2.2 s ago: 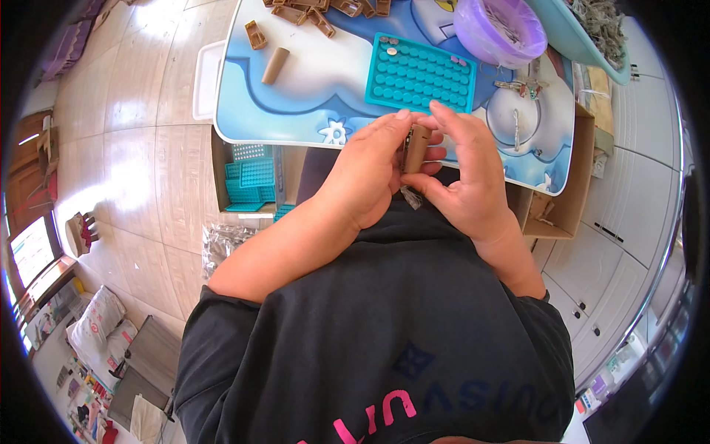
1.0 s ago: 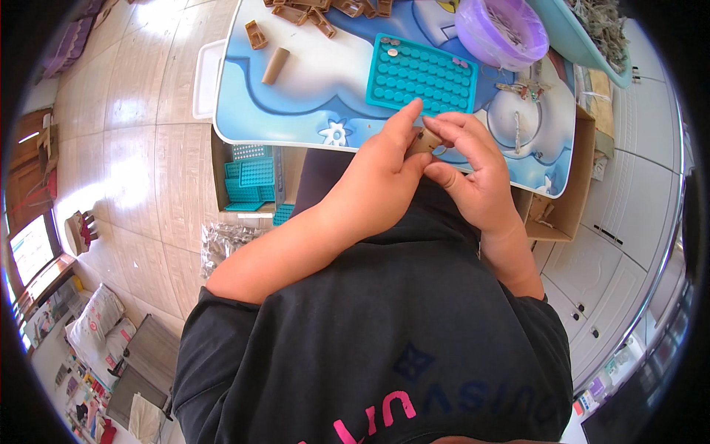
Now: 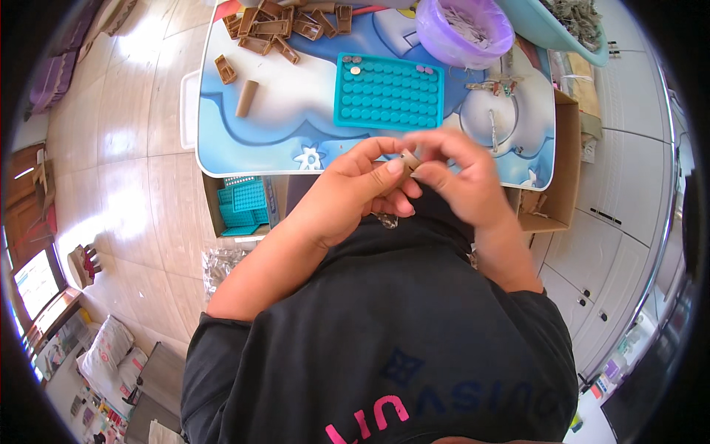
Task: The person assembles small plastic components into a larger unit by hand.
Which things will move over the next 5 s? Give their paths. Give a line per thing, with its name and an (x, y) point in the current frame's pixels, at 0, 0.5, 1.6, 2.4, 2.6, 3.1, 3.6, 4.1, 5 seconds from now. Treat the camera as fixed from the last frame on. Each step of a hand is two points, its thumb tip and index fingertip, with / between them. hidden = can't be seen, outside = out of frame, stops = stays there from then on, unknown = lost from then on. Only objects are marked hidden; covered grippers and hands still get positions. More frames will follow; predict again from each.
brown plastic tube casing with light string: (404, 164) (394, 163) (396, 165) (391, 149) (397, 153) (390, 153) (397, 166) (400, 163) (410, 186)
clear plastic pull tab: hidden hidden (477, 7) (451, 105) (428, 143) (430, 146) (418, 155) (420, 155) hidden
left hand: (396, 163)/(410, 163) (389, 142)/(411, 139) (384, 138)/(411, 139) (377, 124)/(404, 120) (374, 126)/(409, 124) (372, 127)/(401, 128) (387, 139)/(412, 138) (391, 137)/(414, 133) (403, 144)/(424, 151)
right hand: (420, 167)/(413, 146) (452, 23)/(447, 19) (488, 5)/(485, 7) (465, 98)/(464, 94) (437, 147)/(439, 140) (437, 151)/(436, 141) (426, 161)/(430, 151) (421, 159)/(430, 148) (426, 179)/(424, 154)

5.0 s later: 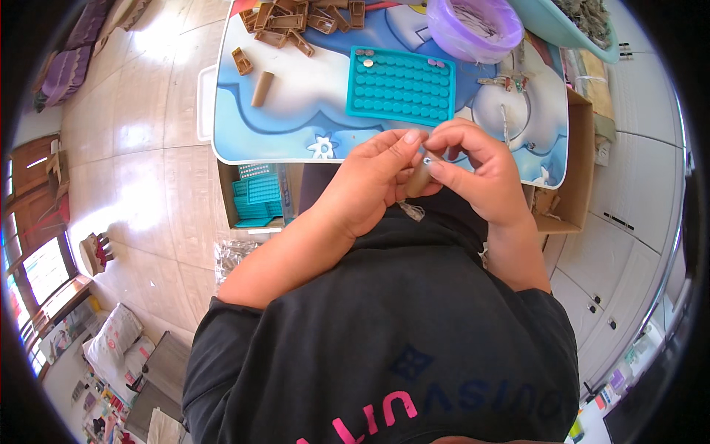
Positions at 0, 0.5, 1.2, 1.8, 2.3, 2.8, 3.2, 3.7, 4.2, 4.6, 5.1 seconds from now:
brown plastic tube casing with light string: (420, 175) (575, 191) hidden hidden hidden hidden hidden hidden hidden hidden hidden
brown plastic casing half: hidden hidden hidden (341, 89) (479, 146) (463, 129) (398, 131) hidden hidden hidden hidden
bundled LED string with circuit board: (505, 122) (505, 122) (505, 122) (505, 122) (583, 144) (519, 135) (505, 81) (429, 84) (444, 162) (421, 122) (404, 126)
left hand: (414, 134)/(436, 142) (495, 132)/(491, 124) (323, 34)/(329, 12) (313, 52)/(347, 71) (469, 111)/(484, 133) (451, 97)/(466, 121) (399, 93)/(406, 94) (361, 43)/(369, 33) (429, 132)/(432, 147) (422, 134)/(429, 140) (420, 136)/(427, 144)
right hand: (436, 169)/(434, 145) (590, 196)/(598, 172) (576, 156)/(579, 150) (534, 146)/(535, 137) (560, 157)/(546, 154) (538, 136)/(524, 134) (517, 20)/(506, 17) (484, 73)/(479, 53) (440, 140)/(455, 107) (436, 145)/(441, 124) (441, 137)/(446, 128)

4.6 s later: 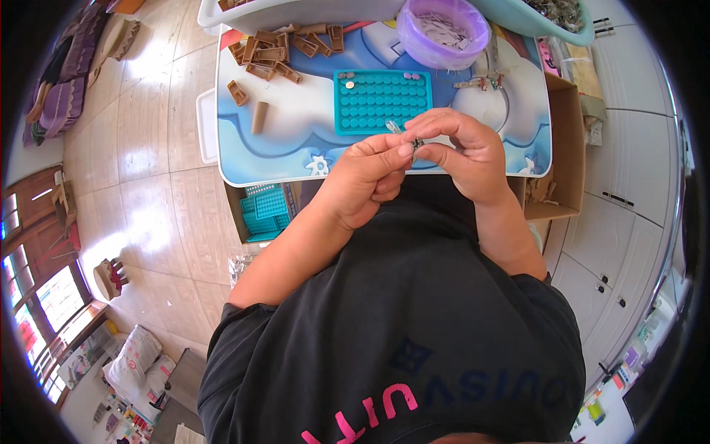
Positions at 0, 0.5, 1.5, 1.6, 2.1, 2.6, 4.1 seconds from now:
bundled LED string with circuit board: (402, 134) (386, 140) (419, 163) (428, 191) (393, 197) (394, 193) (379, 192)
left hand: (403, 145)/(410, 149) (401, 147)/(410, 153) (420, 166)/(430, 176) (430, 181)/(442, 189) (367, 127)/(391, 123) (379, 132)/(406, 129) (365, 136)/(378, 127)
right hand: (417, 154)/(418, 135) (421, 146)/(425, 137) (432, 136)/(444, 137) (432, 140)/(441, 139) (406, 145)/(417, 145) (403, 139)/(411, 137) (385, 141)/(386, 134)

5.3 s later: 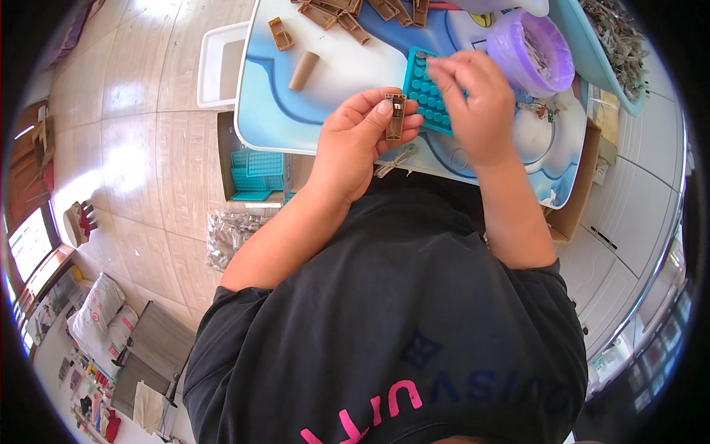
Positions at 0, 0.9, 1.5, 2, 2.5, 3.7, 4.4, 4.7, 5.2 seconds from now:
brown plastic casing half: (395, 117) (392, 116) (392, 116) (386, 123) (385, 119) (417, 140) (434, 137) (440, 152) (462, 149)
bundled LED string with circuit board: (395, 162) (391, 164) (394, 163) (392, 164) (392, 166) (410, 189) (414, 192) (416, 194) (420, 197)
silver button batteries: (429, 61) (409, 83) (396, 98) hidden hidden hidden hidden hidden hidden
brown plastic casing cover: hidden hidden hidden hidden (402, 12) (449, 148) (440, 133) (443, 150) (465, 148)
left hand: (385, 99)/(400, 91) (383, 98)/(399, 94) (383, 98)/(397, 91) (377, 96)/(391, 95) (377, 95)/(394, 91) (411, 114)/(428, 111) (430, 128)/(443, 114) (441, 158)/(438, 121) (446, 160)/(439, 146)
right hand: (431, 81)/(434, 75) (422, 94)/(421, 84) (412, 100)/(417, 93) (407, 107)/(403, 97) (401, 4)/(409, 4) (433, 175)/(470, 100) (422, 167)/(458, 102) (438, 168)/(449, 127) (482, 155)/(477, 132)

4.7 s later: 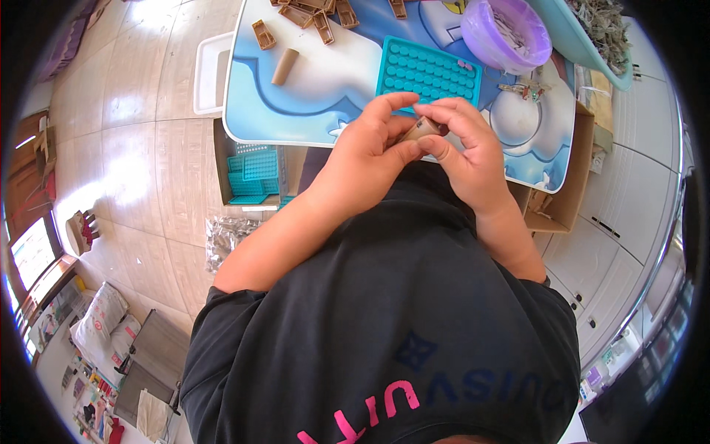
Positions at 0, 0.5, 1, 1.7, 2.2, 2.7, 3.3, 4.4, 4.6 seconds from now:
brown plastic casing half: (418, 133) (439, 127) (429, 137) (416, 133) (417, 130) (414, 127) (418, 135) (418, 139) (426, 150)
brown plastic casing cover: (422, 131) (442, 126) (430, 137) (417, 133) (417, 130) (414, 127) (418, 135) (418, 139) (426, 150)
clear plastic pull tab: hidden hidden hidden hidden hidden (432, 115) (435, 129) (430, 131) hidden
left hand: (419, 139)/(416, 105) (425, 140)/(416, 127) (428, 127)/(440, 107) (406, 106)/(430, 108) (404, 106)/(428, 108) (401, 101)/(425, 103) (414, 108)/(431, 113) (416, 110)/(428, 113) (427, 126)/(438, 129)
right hand: (417, 148)/(424, 107) (459, 130)/(452, 109) (520, 31)/(519, 22) (508, 13)/(504, 11) (519, 22)/(518, 16) (444, 127)/(446, 116) (439, 137)/(445, 121) (441, 140)/(448, 128) (445, 146)/(443, 132)

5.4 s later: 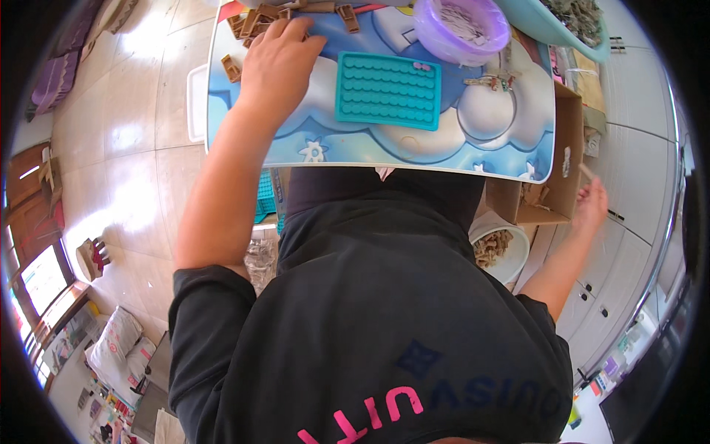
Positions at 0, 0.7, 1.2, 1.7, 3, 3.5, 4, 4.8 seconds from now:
brown plastic casing half: hidden hidden (320, 93) (466, 100) (501, 116) hidden hidden hidden
bundled LED string with circuit board: (485, 81) (486, 83) (494, 85) (504, 89) (528, 105) (516, 117) (472, 185) (426, 170)
left hand: (299, 49)/(316, 36) (315, 29)/(327, 17) (318, 57)/(326, 72) (490, 109)/(481, 72) (511, 101)/(505, 99) (507, 107)/(502, 108) (472, 188)/(475, 165) (410, 138)/(414, 155)
right hand: (596, 179)/(593, 175) (509, 91)/(508, 79) (560, 78)/(552, 71) (560, 96)/(550, 88) (535, 99)/(538, 88) (542, 96)/(544, 83) (492, 111)/(492, 106) (439, 148)/(444, 139)

